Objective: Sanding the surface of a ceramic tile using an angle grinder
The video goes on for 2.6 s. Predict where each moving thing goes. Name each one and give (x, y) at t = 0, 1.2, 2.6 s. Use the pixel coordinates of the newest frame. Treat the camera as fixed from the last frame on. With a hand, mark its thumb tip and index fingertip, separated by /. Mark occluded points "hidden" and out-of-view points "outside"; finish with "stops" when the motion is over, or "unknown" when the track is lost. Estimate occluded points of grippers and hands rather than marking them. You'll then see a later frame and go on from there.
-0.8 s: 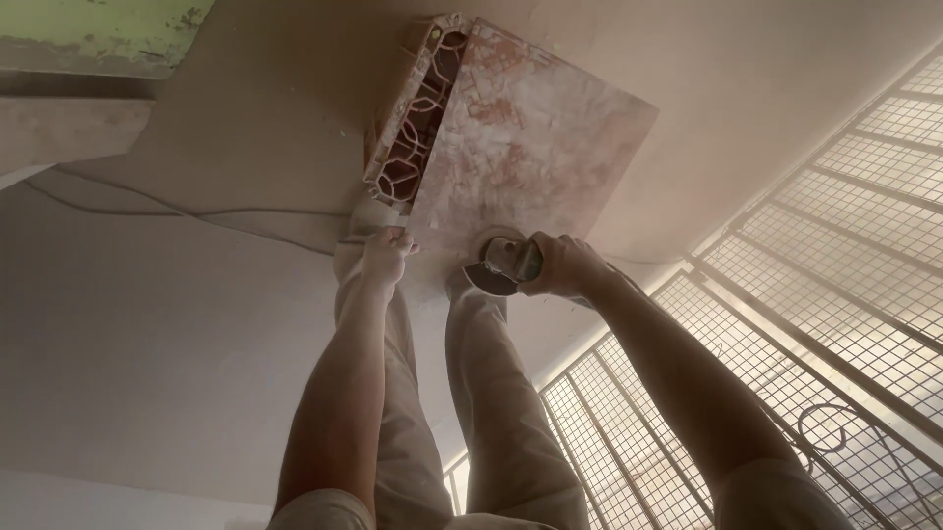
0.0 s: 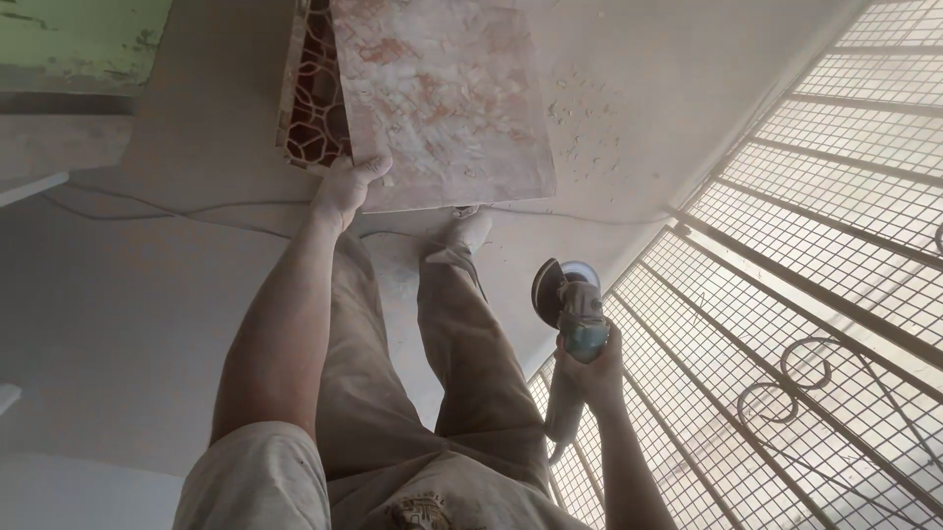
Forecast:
pinkish mottled ceramic tile: (442, 97) (38, 274) (70, 150)
corded angle grinder: (578, 330) (438, 334) (306, 351)
left hand: (397, 152)/(390, 150) (32, 345)/(25, 364) (14, 224)/(14, 231)
right hand: (550, 352)/(594, 318) (412, 366)/(439, 350) (287, 369)/(314, 346)

